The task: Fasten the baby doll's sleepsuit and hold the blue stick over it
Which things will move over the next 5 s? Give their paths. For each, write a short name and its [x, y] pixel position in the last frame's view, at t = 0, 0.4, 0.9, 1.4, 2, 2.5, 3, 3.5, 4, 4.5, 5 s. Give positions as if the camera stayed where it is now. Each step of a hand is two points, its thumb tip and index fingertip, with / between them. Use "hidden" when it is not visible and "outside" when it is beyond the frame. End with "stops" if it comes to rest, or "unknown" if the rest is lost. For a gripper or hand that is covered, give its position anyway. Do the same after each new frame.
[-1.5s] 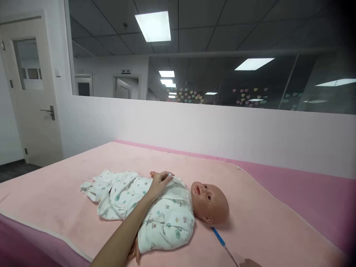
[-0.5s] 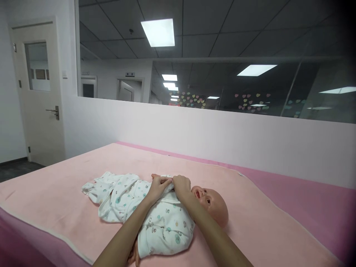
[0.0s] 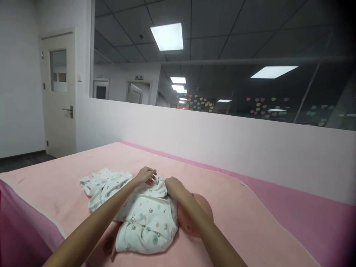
left hand: [157, 171]/[157, 177] [161, 179]/[159, 178] [156, 184]/[154, 183] [159, 184]/[156, 181] [158, 185]/[156, 182] [158, 185]/[157, 182] [158, 185]/[157, 181] [158, 184]/[156, 181] [158, 184]/[156, 182] [158, 182]/[157, 178] [164, 196]/[164, 200]
right hand: [176, 194]/[176, 201] [183, 201]/[183, 210] [182, 200]/[179, 208] [180, 191]/[178, 195] [201, 193]/[192, 197] [201, 194]/[190, 198] [200, 193]/[191, 197] [200, 192]/[193, 192] [199, 192]/[193, 197] [208, 189]/[206, 189] [159, 213]/[155, 215]

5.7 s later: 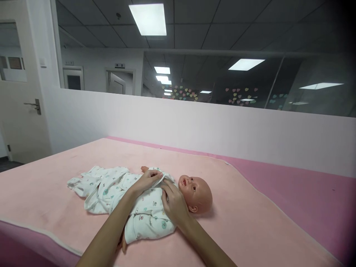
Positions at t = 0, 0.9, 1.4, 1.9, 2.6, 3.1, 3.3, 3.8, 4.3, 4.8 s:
thin stick with blue end: hidden [176, 179] [195, 194] [205, 214] [219, 243] stops
left hand: [164, 174]/[162, 181] [167, 182]/[166, 180] [170, 191]/[171, 183] [168, 187]/[171, 187] [165, 183]/[167, 183] [165, 184]/[166, 182] [166, 183]/[166, 182] [166, 183]/[169, 184] stops
right hand: [165, 193]/[159, 188] [186, 172]/[180, 172] [211, 200]/[207, 201] unknown

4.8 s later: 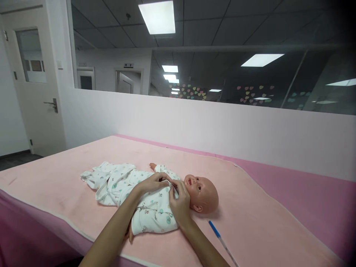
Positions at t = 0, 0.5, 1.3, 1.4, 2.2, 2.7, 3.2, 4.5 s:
left hand: [171, 183]/[173, 183] [171, 184]/[171, 184] [171, 184]/[171, 184] [171, 184]/[172, 184] [170, 184]/[171, 184] [168, 185]/[171, 185] [171, 190]/[173, 180] [158, 189]/[160, 183]
right hand: [173, 186]/[169, 182] [173, 187]/[169, 182] [174, 187]/[168, 183] [175, 187]/[168, 183] [175, 187]/[169, 182] [175, 187]/[169, 184] [175, 186]/[170, 183] [166, 186]/[166, 187]

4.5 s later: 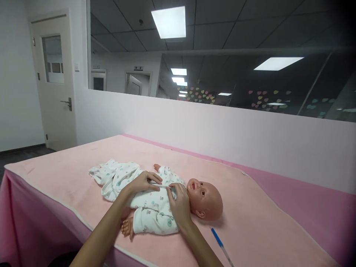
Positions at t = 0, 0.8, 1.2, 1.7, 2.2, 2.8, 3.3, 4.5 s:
left hand: [160, 191]/[163, 185] [159, 186]/[163, 185] [158, 187]/[162, 187] [156, 186]/[161, 187] [160, 188]/[162, 187] [161, 191]/[163, 186] [144, 191]/[147, 185] [144, 185]/[148, 185]

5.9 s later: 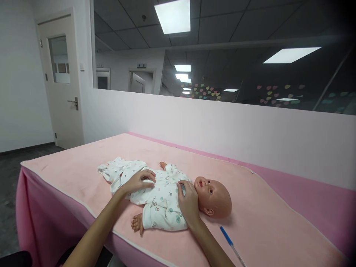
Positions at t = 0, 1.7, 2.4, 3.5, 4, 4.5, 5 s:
thin stick with blue end: [234, 248] [224, 224] [196, 218] [206, 145] [205, 157] [203, 174] [217, 159]
right hand: [180, 184]/[178, 186] [238, 238]/[236, 241] [194, 196]/[204, 209] [211, 139]/[214, 147] [196, 150]/[206, 160] [220, 148]/[207, 167] [228, 138]/[211, 159]

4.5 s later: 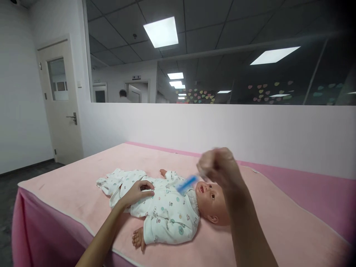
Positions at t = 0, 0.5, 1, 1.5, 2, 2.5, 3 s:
thin stick with blue end: [197, 178] [210, 161] [190, 154] [185, 151] [189, 163] [188, 160] [209, 150]
right hand: [208, 151]/[201, 170] [217, 140]/[205, 162] [201, 144]/[203, 162] [183, 147]/[181, 157] [200, 144]/[197, 165] [193, 148]/[191, 160] [216, 140]/[210, 151]

